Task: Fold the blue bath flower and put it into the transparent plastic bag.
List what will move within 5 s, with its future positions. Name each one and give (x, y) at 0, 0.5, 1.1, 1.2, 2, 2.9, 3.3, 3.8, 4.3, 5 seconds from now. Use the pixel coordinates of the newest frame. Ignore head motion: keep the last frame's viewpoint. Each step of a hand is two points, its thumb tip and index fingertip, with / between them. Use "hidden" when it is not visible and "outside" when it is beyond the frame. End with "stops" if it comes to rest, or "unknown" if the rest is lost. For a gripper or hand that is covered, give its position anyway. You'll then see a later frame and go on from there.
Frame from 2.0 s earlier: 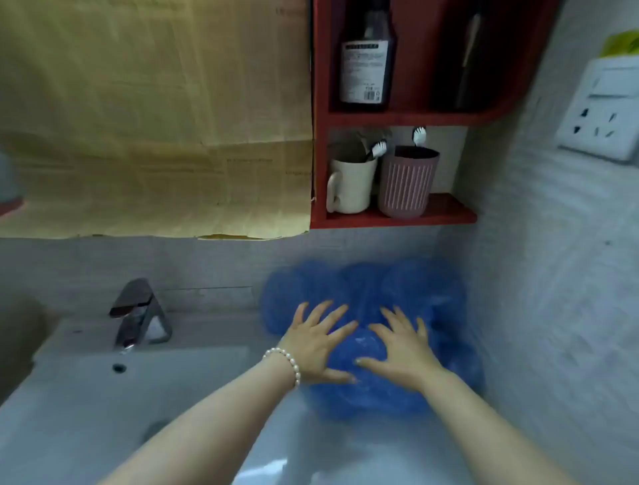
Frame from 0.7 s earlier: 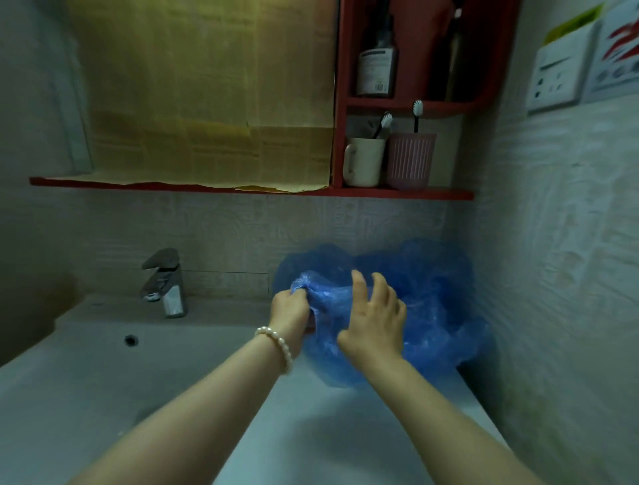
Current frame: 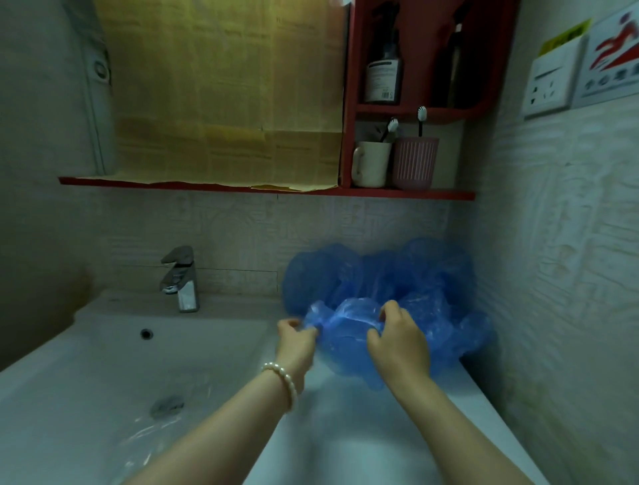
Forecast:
blue plastic shower cap: (349, 338) (350, 355) (353, 379) (350, 359) (322, 391) (314, 398) (311, 395) (312, 420) (313, 412) (319, 405)
left hand: (320, 325)/(308, 321) (295, 358)/(306, 359) (301, 371)/(305, 370) (291, 321)/(299, 322) (283, 424)/(289, 413) (340, 459)/(334, 398) (321, 444)/(298, 393) (312, 453)/(310, 419) (318, 474)/(311, 413) (277, 385)/(280, 409)
right hand: (383, 327)/(383, 317) (392, 354)/(386, 335) (390, 365)/(395, 363) (398, 329)/(394, 333) (381, 431)/(363, 406) (373, 394)/(366, 385) (292, 392)/(285, 367) (297, 371)/(290, 367) (351, 457)/(322, 419) (336, 387)/(343, 401)

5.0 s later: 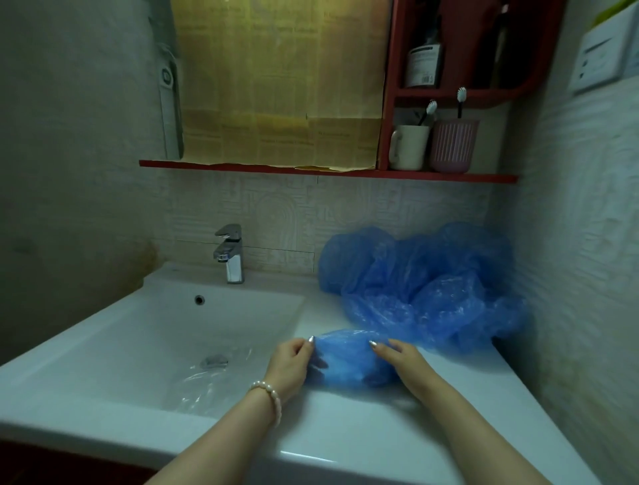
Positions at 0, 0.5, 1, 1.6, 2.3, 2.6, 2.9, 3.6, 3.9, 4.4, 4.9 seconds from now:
blue plastic shower cap: (348, 360) (344, 362) (338, 361) (349, 352) (347, 362) (344, 365) (347, 367) (349, 370) (351, 371) (335, 390) (338, 374)
left hand: (311, 340)/(314, 359) (311, 334)/(303, 348) (305, 327)/(295, 339) (346, 352)/(340, 345) (336, 361)/(319, 377) (330, 355)/(305, 371) (332, 365)/(316, 355) (330, 368)/(343, 364) (320, 387)/(324, 386) (331, 342)/(332, 343) (344, 377)/(345, 358)
right hand: (365, 346)/(371, 360) (389, 335)/(388, 346) (390, 347)/(383, 343) (346, 347)/(339, 318) (363, 369)/(370, 381) (362, 357)/(382, 370) (367, 375)/(369, 356) (374, 363)/(373, 359) (380, 359)/(370, 363) (342, 343)/(342, 342) (344, 330)/(370, 342)

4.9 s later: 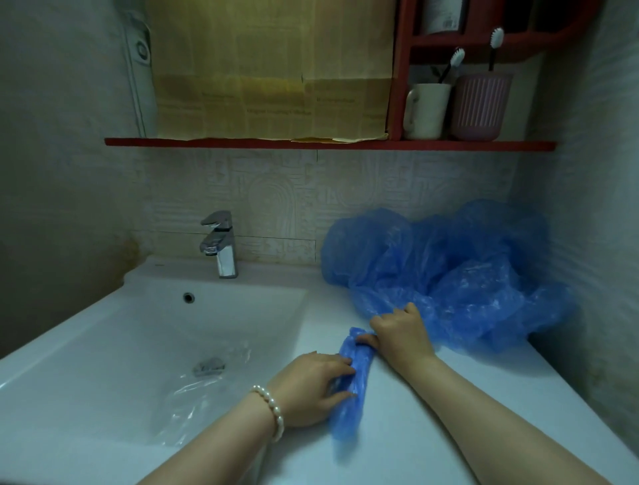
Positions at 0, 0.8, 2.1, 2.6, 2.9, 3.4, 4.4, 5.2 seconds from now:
blue plastic shower cap: (352, 385) (340, 351) (337, 345) (338, 343) (338, 342) (340, 341) (346, 341) (348, 343)
left hand: (362, 392)/(360, 365) (352, 396)/(342, 339) (349, 387)/(346, 378) (343, 380)/(336, 383) (345, 382)/(334, 380) (349, 390)/(340, 380) (354, 382)/(342, 373) (343, 361)/(335, 373)
right hand: (357, 331)/(387, 344) (349, 408)/(345, 393) (349, 371)/(350, 383) (344, 383)/(344, 378) (349, 362)/(350, 373) (346, 360)/(346, 372) (345, 353)/(348, 362) (340, 371)/(350, 362)

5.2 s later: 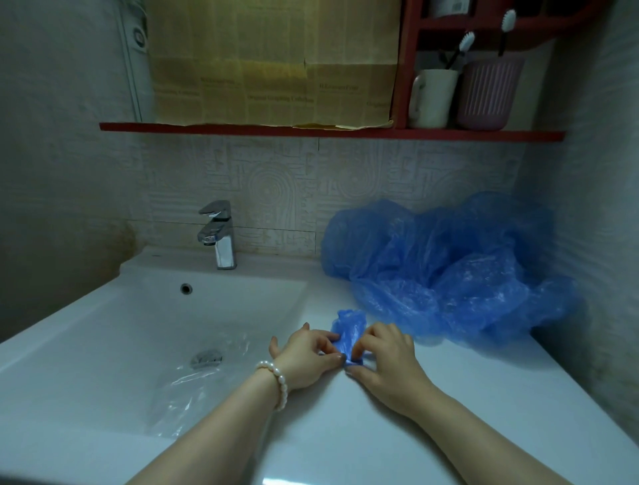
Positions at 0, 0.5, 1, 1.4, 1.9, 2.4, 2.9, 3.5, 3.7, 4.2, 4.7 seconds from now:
blue plastic shower cap: (349, 335) (353, 337) (355, 342) (352, 345) (350, 349) (348, 350) (349, 356) (347, 357) (341, 354) (292, 302) (284, 309)
transparent plastic bag: (203, 376) (203, 376) (203, 376) (203, 376) (203, 376) (203, 376) (203, 376) (203, 376) (203, 376) (203, 376) (211, 360)
left hand: (343, 353)/(335, 364) (345, 353)/(340, 363) (346, 350)/(342, 358) (342, 347)/(341, 353) (355, 359)/(350, 354) (350, 351)/(344, 348) (349, 354)/(339, 356) (347, 347)/(342, 348) (347, 355)/(342, 347) (286, 310)/(286, 311) (247, 334)/(229, 348)
right hand: (341, 363)/(351, 354) (342, 364)/(351, 356) (345, 362)/(354, 355) (351, 350)/(358, 348) (357, 343)/(358, 349) (346, 354)/(351, 350) (347, 357)/(350, 348) (345, 348)/(344, 344) (346, 344)/(348, 356) (283, 301)/(290, 305) (281, 309)/(285, 301)

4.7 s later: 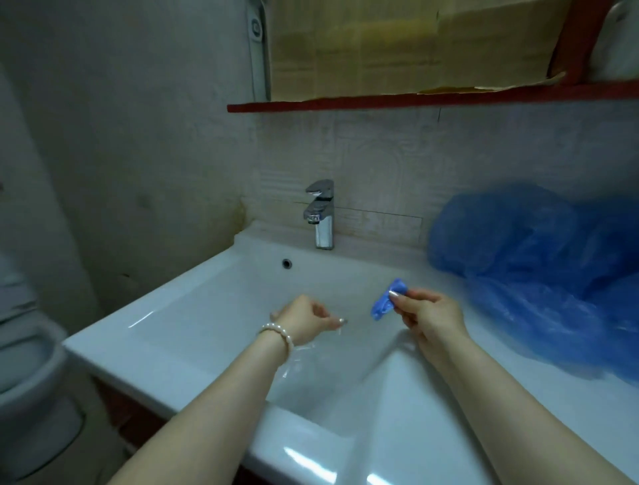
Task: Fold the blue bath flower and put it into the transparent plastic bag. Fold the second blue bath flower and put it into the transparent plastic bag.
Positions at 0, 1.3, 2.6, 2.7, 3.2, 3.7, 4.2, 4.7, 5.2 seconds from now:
blue plastic shower cap: (388, 299) (483, 288) (481, 270) (458, 283) (430, 295) (426, 302) (379, 312) (390, 299) (448, 293)
transparent plastic bag: (315, 340) (408, 291) (417, 289) (418, 288) (406, 279) (408, 298) (385, 313) (398, 322) (433, 320)
left hand: (346, 319)/(328, 329) (384, 286)/(391, 281) (431, 313)/(423, 258) (426, 305)/(417, 255) (457, 350)/(475, 286) (416, 296)/(422, 289) (391, 325)/(389, 299) (379, 316)/(377, 306) (441, 344)/(441, 320)
right hand: (385, 298)/(390, 291) (472, 291)/(466, 282) (474, 275)/(465, 261) (441, 285)/(445, 271) (436, 298)/(431, 305) (411, 299)/(430, 311) (435, 295)/(434, 305) (421, 332)/(432, 314) (456, 315)/(459, 316)

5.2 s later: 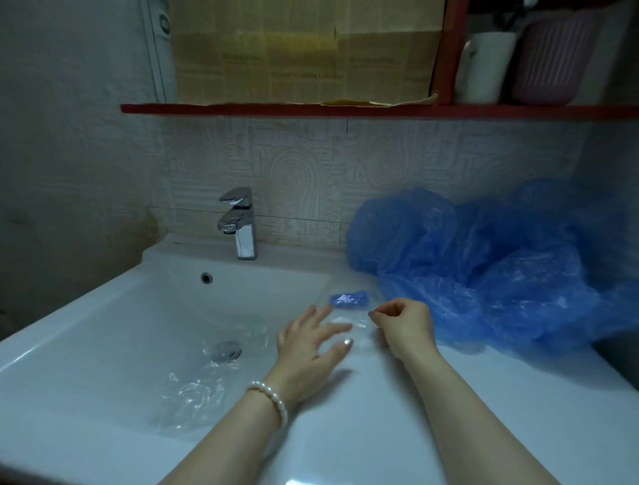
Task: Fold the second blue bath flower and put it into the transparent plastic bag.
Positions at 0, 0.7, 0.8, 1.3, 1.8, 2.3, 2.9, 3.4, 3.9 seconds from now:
blue plastic shower cap: (436, 305) (409, 248) (401, 251) (388, 312) (365, 298) (377, 290) (325, 290) (320, 316) (359, 323)
transparent plastic bag: (349, 320) (366, 306) stops
left hand: (354, 343)/(356, 319) (370, 321)/(354, 282) (370, 300)/(345, 265) (346, 309)/(347, 257) (328, 275)/(321, 286) (295, 288)/(302, 276) (272, 294)/(279, 294) (246, 291)/(246, 287) (283, 313)/(291, 299)
right hand: (370, 312)/(372, 313) (431, 248)/(432, 239) (432, 242)/(408, 241) (391, 306)/(374, 294) (391, 266)/(430, 226) (423, 285)/(436, 288) (376, 307)/(372, 289) (398, 303)/(393, 299) (447, 304)/(466, 301)

